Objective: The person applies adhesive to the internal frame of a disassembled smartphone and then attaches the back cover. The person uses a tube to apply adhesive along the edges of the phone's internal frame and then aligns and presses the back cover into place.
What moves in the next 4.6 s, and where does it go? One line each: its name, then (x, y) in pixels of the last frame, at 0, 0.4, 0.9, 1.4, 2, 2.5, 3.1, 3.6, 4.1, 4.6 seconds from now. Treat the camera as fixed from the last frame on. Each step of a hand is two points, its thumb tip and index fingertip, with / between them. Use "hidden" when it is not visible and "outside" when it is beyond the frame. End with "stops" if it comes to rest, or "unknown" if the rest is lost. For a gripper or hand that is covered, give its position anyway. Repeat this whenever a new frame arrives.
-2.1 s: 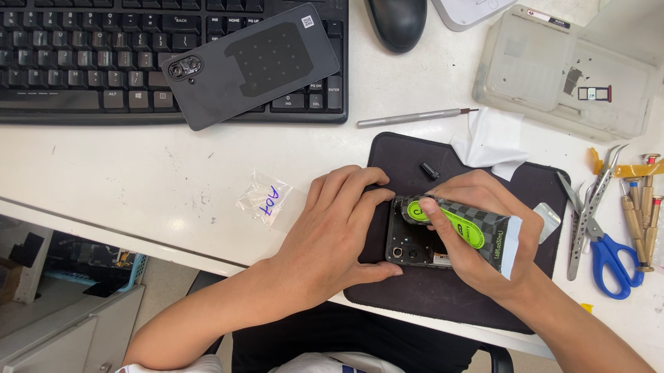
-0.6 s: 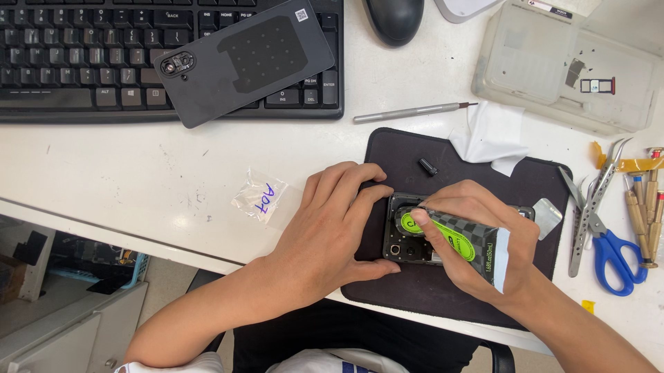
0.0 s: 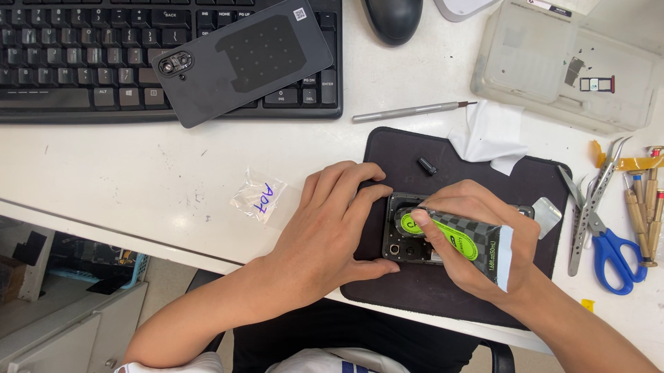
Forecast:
black and green adhesive tube: (458, 237) (455, 239) (454, 246) (453, 251) (450, 257) (448, 263) (448, 269) (447, 273) (448, 277) (451, 278)
right hand: (416, 213)/(428, 208) (414, 216)/(425, 210) (412, 222)/(424, 213) (410, 228)/(421, 218) (409, 235)/(422, 225) (408, 242)/(418, 231) (406, 246)/(416, 236) (407, 250)/(417, 241) (408, 253)/(420, 243) (412, 255)/(424, 245)

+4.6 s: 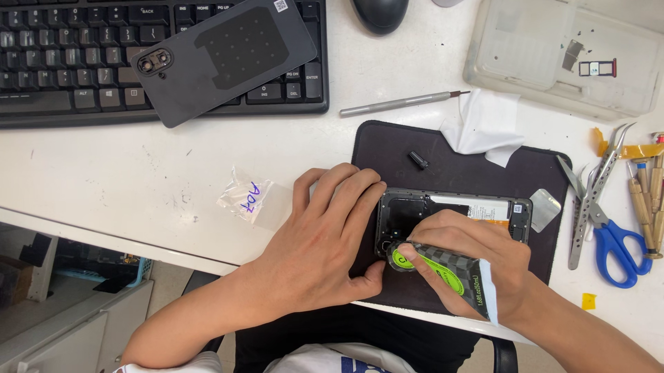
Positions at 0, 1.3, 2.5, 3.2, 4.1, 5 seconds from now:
black and green adhesive tube: (443, 271) (452, 273) (459, 274) (469, 277) (476, 283) (488, 281)
right hand: (403, 249)/(415, 238) (412, 255)/(425, 241) (422, 254)/(435, 242) (431, 259)/(443, 245) (436, 263)/(452, 248) (448, 260)/(466, 247)

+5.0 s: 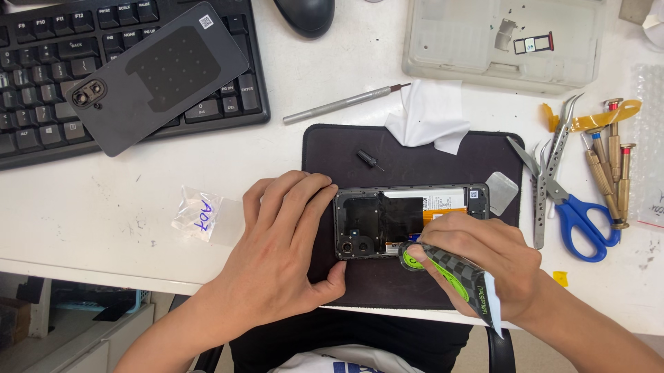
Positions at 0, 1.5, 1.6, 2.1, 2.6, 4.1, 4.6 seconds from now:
black and green adhesive tube: (450, 274) (469, 274) (471, 274) (477, 271) (485, 271) (510, 271) (514, 271)
right hand: (412, 256)/(425, 242) (430, 255)/(444, 242) (432, 255)/(444, 241) (437, 253)/(451, 239) (443, 253)/(457, 241) (467, 245)/(483, 240) (472, 243)/(488, 240)

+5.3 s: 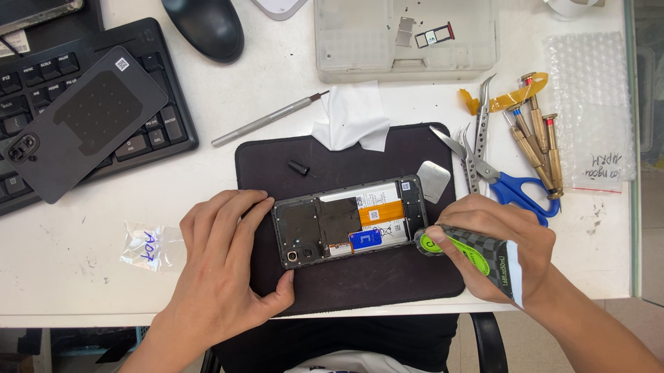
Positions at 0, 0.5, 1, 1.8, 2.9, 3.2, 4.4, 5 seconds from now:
black and green adhesive tube: (470, 255) (477, 254) (480, 253) (483, 235) (467, 209) (468, 201) (458, 169) (455, 158)
right hand: (427, 231)/(441, 227) (436, 228)/(450, 225) (444, 226)/(458, 223) (445, 215)/(464, 214) (439, 194)/(448, 195) (438, 187)/(449, 189) (431, 153)/(447, 165) (427, 145)/(443, 153)

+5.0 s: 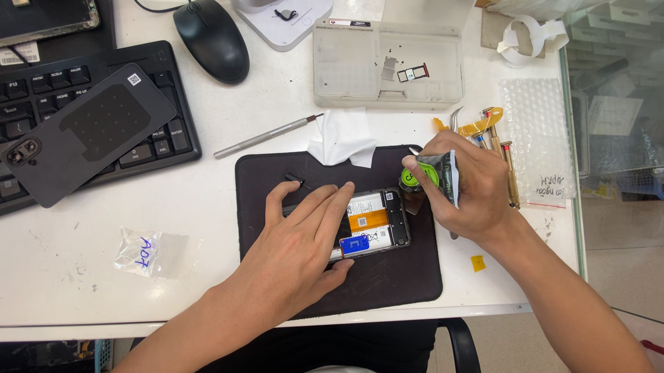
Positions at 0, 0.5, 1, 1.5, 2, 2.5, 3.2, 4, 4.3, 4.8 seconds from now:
black and green adhesive tube: (432, 175) (423, 180) (422, 183) (412, 183) (405, 186) (399, 187) (405, 185) (389, 187) (387, 187) (395, 186)
right hand: (409, 163)/(422, 171) (398, 166)/(413, 168) (397, 167)/(410, 171) (387, 170)/(400, 171) (379, 174)/(392, 172) (372, 178)/(383, 173) (380, 172)/(392, 174) (363, 172)/(376, 176) (361, 174)/(372, 177) (370, 172)/(382, 177)

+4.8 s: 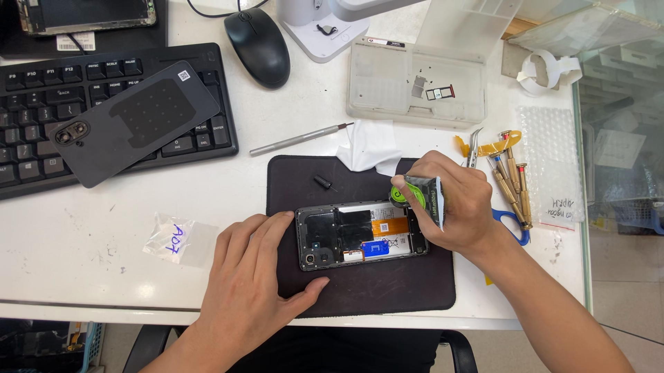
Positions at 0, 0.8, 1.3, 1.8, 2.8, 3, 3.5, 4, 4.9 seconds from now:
black and green adhesive tube: (420, 195) (407, 196) (398, 196) (389, 196) (369, 197) (364, 197) (361, 197) (356, 198) (342, 200)
right hand: (397, 180)/(408, 186) (384, 185)/(394, 187) (376, 184)/(388, 187) (366, 185)/(378, 187) (342, 188)/(356, 187) (340, 188)/(354, 187) (336, 187)/(350, 187) (331, 189)/(342, 185) (314, 194)/(326, 189)

